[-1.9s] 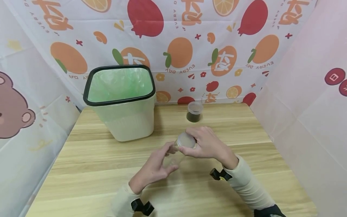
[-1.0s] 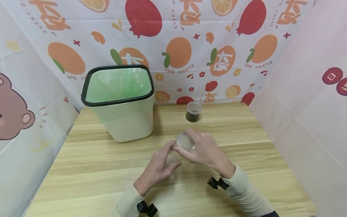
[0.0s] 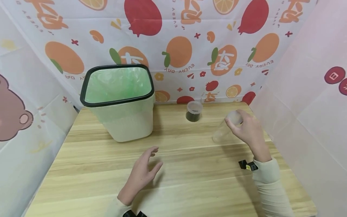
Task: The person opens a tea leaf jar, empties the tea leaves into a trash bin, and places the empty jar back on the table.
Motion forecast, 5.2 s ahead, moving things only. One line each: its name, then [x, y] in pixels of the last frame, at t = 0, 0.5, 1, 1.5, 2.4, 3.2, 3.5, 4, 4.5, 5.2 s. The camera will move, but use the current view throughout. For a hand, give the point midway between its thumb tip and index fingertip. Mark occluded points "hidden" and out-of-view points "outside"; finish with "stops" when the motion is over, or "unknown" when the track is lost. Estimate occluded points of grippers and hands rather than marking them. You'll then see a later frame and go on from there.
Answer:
tall clear bottle with white cap: [226, 127] [237, 126] [240, 127] [243, 129] stops
left hand: [151, 157] [146, 156] [145, 156] [142, 157] [134, 159] [123, 163] [123, 164] [122, 165] [123, 165] [126, 161]
right hand: [223, 116] [233, 115] [238, 116] [240, 109] [207, 105] [189, 104] [186, 106] stops

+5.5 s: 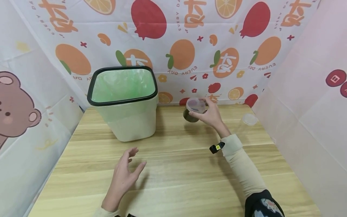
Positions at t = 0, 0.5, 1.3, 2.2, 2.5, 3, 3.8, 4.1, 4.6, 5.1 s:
clear plastic tea jar: [193, 112] [186, 116] [167, 135] [161, 144] [161, 147] [161, 150] [164, 155] [162, 153] [161, 153] [159, 150]
round translucent jar lid: [196, 105] [190, 109] [171, 127] [165, 138] [166, 141] [167, 144] [172, 151] [171, 149] [168, 148] [166, 144]
left hand: [131, 156] [138, 150] [151, 142] [153, 143] [152, 145] [154, 147] [159, 153] [157, 153] [155, 151] [154, 150]
right hand: [185, 106] [179, 110] [161, 129] [152, 139] [151, 144] [153, 147] [160, 152] [164, 149] [163, 154] [150, 139]

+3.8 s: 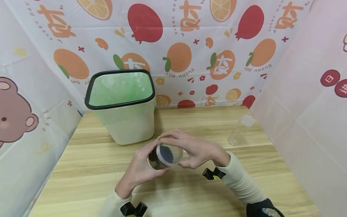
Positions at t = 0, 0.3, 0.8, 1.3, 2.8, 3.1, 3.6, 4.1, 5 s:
clear plastic tea jar: [162, 157] [160, 155] [159, 155] [157, 152] [159, 155] [157, 153] [150, 148] [129, 137] [98, 101]
round translucent jar lid: [169, 153] [168, 150] [166, 150] [163, 146] [174, 151] [179, 146] [184, 143] [189, 145] [198, 150]
left hand: [157, 155] [155, 155] [153, 153] [151, 152] [153, 154] [150, 154] [143, 149] [121, 138] [87, 102]
right hand: [158, 154] [162, 151] [160, 156] [148, 142] [163, 153] [168, 149] [172, 145] [177, 146] [185, 151]

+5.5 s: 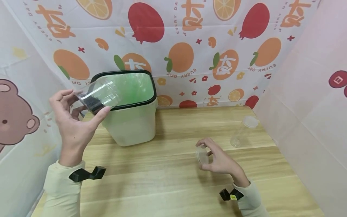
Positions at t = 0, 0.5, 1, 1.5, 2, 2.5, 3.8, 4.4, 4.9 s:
clear plastic tea jar: [99, 96] [102, 94] [105, 93] [106, 93] [104, 93] [105, 93] [108, 92] stops
left hand: [81, 99] [86, 95] [89, 90] [91, 88] [90, 87] [92, 86] [97, 86] stops

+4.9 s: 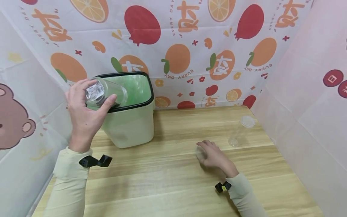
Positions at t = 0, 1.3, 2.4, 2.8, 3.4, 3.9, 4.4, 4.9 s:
clear plastic tea jar: [105, 95] [103, 95] [106, 92] [109, 91] [118, 84] [117, 87] [117, 86] [117, 83]
round translucent jar lid: [201, 154] hidden [209, 150] stops
left hand: [96, 88] [94, 90] [97, 87] [75, 95] [71, 120] [72, 121] [69, 120] [71, 114]
right hand: [190, 153] [144, 98] [100, 94] [102, 92] [107, 87] [107, 89] [108, 87] [109, 84]

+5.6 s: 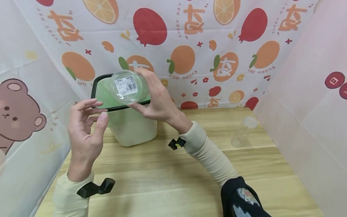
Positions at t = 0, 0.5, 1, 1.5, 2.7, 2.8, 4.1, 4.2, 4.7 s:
clear plastic tea jar: [130, 88] [137, 100] [139, 115] [145, 120] [147, 139] [148, 140] [183, 148] [185, 146] [191, 141]
round translucent jar lid: hidden hidden hidden hidden hidden hidden [208, 149] [208, 149] [214, 145]
left hand: [90, 107] [100, 105] [110, 107] [121, 112] [127, 132] [129, 134] [173, 149] [174, 148] [180, 143]
right hand: [121, 88] [131, 100] [133, 112] [134, 120] [163, 113] [170, 112] [193, 151] [194, 152] [202, 149]

